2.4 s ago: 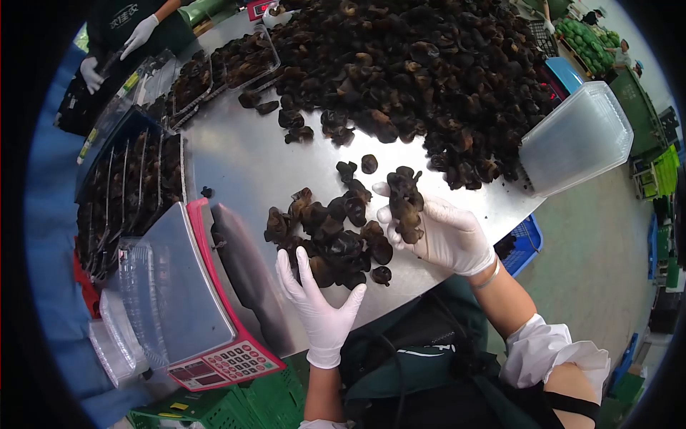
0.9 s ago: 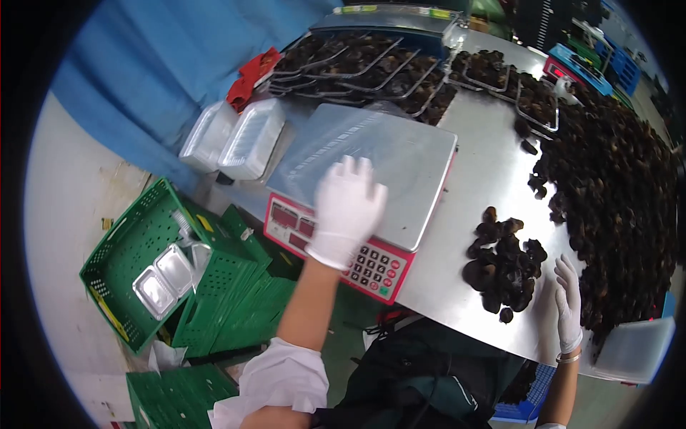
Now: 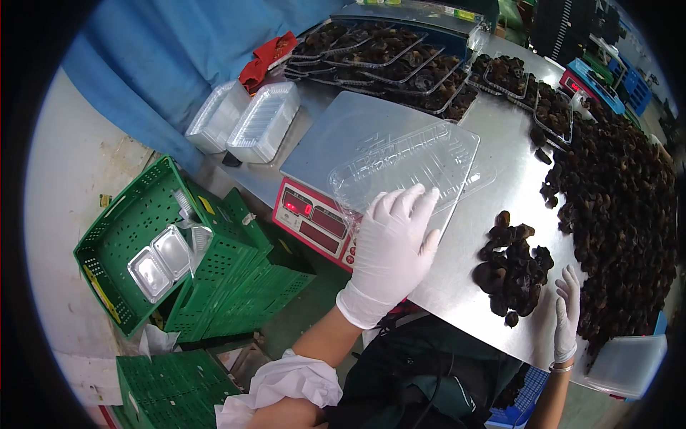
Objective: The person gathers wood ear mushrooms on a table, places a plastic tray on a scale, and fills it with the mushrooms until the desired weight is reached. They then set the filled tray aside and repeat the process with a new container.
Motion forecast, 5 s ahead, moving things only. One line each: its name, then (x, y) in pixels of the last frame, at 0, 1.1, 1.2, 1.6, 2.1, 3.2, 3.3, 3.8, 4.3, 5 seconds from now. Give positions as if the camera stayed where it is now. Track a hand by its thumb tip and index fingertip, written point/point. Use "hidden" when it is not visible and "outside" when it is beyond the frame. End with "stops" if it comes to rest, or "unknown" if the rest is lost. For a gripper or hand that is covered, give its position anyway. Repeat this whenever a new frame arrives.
clear plastic tray: (405, 169) (389, 156) (389, 162) stops
large handful of wood ear mushrooms: (513, 268) (513, 268) (513, 268) (513, 267) (516, 247) (370, 159) (369, 161) (372, 161) (392, 169) (385, 161)
left hand: (430, 229)/(434, 189) (377, 210)/(384, 185) (400, 214)/(410, 178) (499, 303)/(502, 222) (514, 272)/(526, 226) (350, 186)/(350, 136) (347, 185)/(345, 132) (356, 115)/(348, 101) (425, 147)/(440, 135) (488, 301)/(501, 270)
right hand: (560, 298)/(566, 271) (558, 300)/(563, 277) (555, 301)/(566, 273) (512, 311)/(546, 245) (519, 272)/(528, 229) (404, 171)/(386, 146) (414, 165)/(392, 140) (489, 148)/(476, 125) (531, 209)/(524, 191) (502, 317)/(522, 270)

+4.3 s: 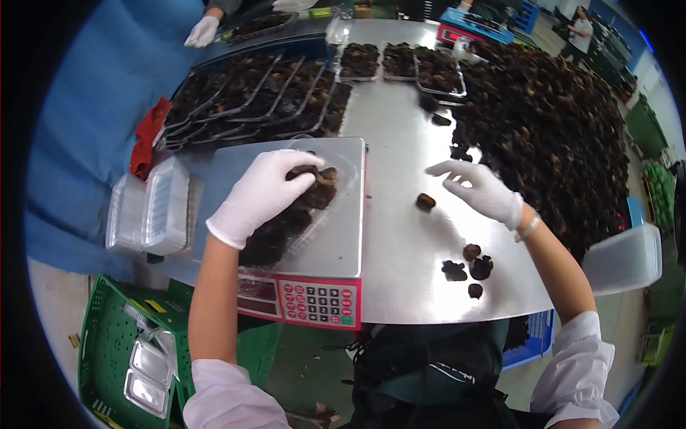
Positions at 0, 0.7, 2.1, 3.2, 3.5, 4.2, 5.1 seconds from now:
left hand: (307, 180)/(318, 160) (441, 288)/(440, 256) (436, 295)/(438, 279) (440, 295)/(444, 285) (439, 292)/(445, 282) (430, 254)/(428, 223) (477, 205)/(472, 184)
right hand: (444, 187)/(430, 172) (463, 296)/(462, 244) (413, 171)/(398, 157) (485, 123)/(505, 93) (505, 193)/(504, 172) (524, 211)/(543, 189) (589, 312)/(585, 287)

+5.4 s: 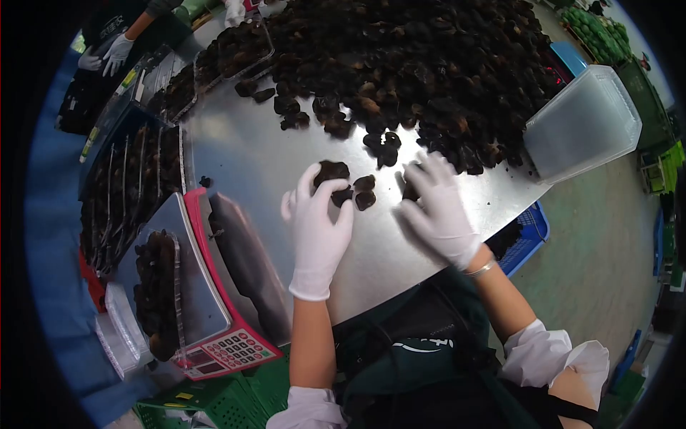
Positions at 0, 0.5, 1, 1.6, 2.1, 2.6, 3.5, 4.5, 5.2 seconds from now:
small handful of wood ear mushrooms: (343, 184) (329, 182) (329, 182) (329, 182) (329, 182) (329, 182) (324, 186) (334, 223) (334, 223)
single wood ear mushroom: (412, 189) (352, 235) (352, 235) (352, 235) (352, 235) (352, 235) hidden hidden hidden
dark wood ear mushroom scraps: (383, 148) (384, 160) (415, 181) (421, 150) (426, 186) hidden hidden hidden hidden
left hand: (346, 205)/(343, 185) (302, 222)/(285, 203) (305, 225)/(285, 205) (307, 226)/(288, 205) (290, 226)/(283, 209) (286, 234)/(284, 215) (300, 244)/(288, 219) (324, 238)/(297, 214) (314, 233)/(293, 210)
right hand: (408, 207)/(408, 169) (379, 177)/(374, 157) (404, 170)/(399, 168) (406, 148)/(400, 134) (416, 189)/(409, 175) (498, 220)/(500, 200) (336, 182)/(334, 145) (368, 160)/(349, 138) (386, 139)/(392, 95)

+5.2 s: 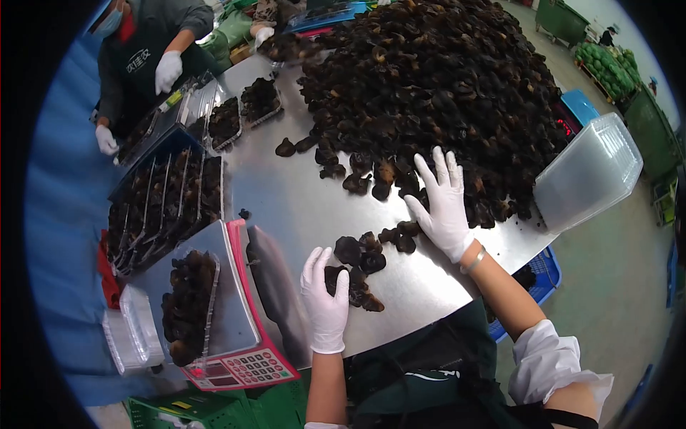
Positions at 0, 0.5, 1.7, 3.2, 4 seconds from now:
right hand: (412, 196)/(420, 158) (381, 191)/(393, 176) (531, 252)/(502, 220) unknown

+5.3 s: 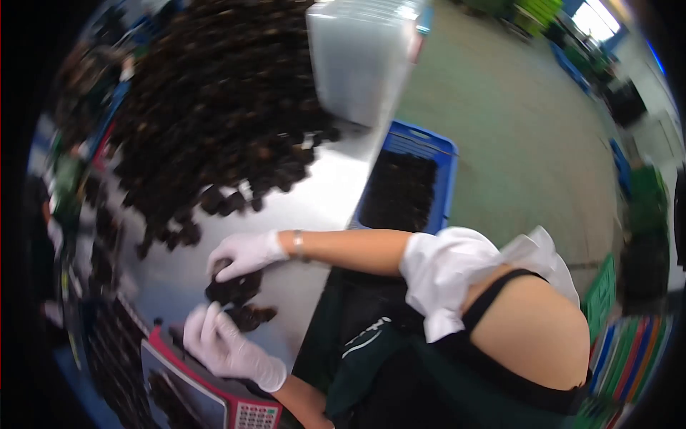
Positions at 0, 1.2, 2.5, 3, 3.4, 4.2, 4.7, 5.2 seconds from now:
small handful of wood ear mushrooms: (238, 294) (234, 302) (231, 305) (235, 307) (233, 306) (233, 306) (228, 320) (214, 309)
left hand: (209, 315)/(204, 303) (513, 264)/(484, 262) (531, 364)/(586, 295) (516, 361)/(540, 327) (358, 318)/(357, 307) (237, 324)/(203, 325) (226, 343)/(205, 334) (227, 327)/(204, 316)
right hand: (222, 279)/(214, 272) (228, 280)/(217, 278) (236, 283)/(222, 284) (237, 280)/(225, 281) (228, 261)/(219, 264) (236, 254)/(226, 245) (241, 317)/(226, 309) (227, 271)/(231, 267)

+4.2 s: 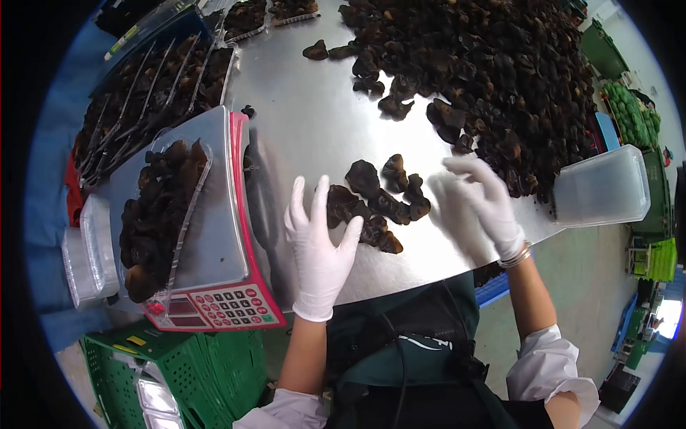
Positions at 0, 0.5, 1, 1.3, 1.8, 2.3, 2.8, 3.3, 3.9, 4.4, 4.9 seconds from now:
large handful of wood ear mushrooms: (161, 217) (161, 217) (161, 217) (161, 217) (161, 217) (161, 217) (161, 217) (161, 217) (161, 217) (164, 221) (162, 231)
small handful of wood ear mushrooms: (375, 204) (362, 211) (386, 194) (386, 194) (386, 194) (379, 176) (304, 184) (371, 184) (321, 207) stops
small wood ear mushroom piece: hidden hidden (436, 184) (497, 207) hidden hidden hidden hidden hidden hidden hidden
left hand: (356, 221)/(327, 181) (321, 220)/(313, 190) (346, 212)/(342, 178) (353, 212)/(345, 178) (372, 246)/(324, 172) (368, 203)/(357, 158) (307, 218)/(276, 156) (361, 213)/(347, 167) (125, 246)/(122, 220) (115, 250)/(123, 224) (122, 246)/(128, 231)
right hand: (455, 186)/(449, 166) (376, 223)/(372, 200) (439, 188)/(439, 187) (517, 203)/(499, 192) (432, 235)/(448, 167) (393, 197)/(378, 153) (334, 209)/(306, 150) (397, 187)/(372, 154) (231, 256)/(233, 239) (202, 170)/(180, 148) (129, 171)/(113, 168)

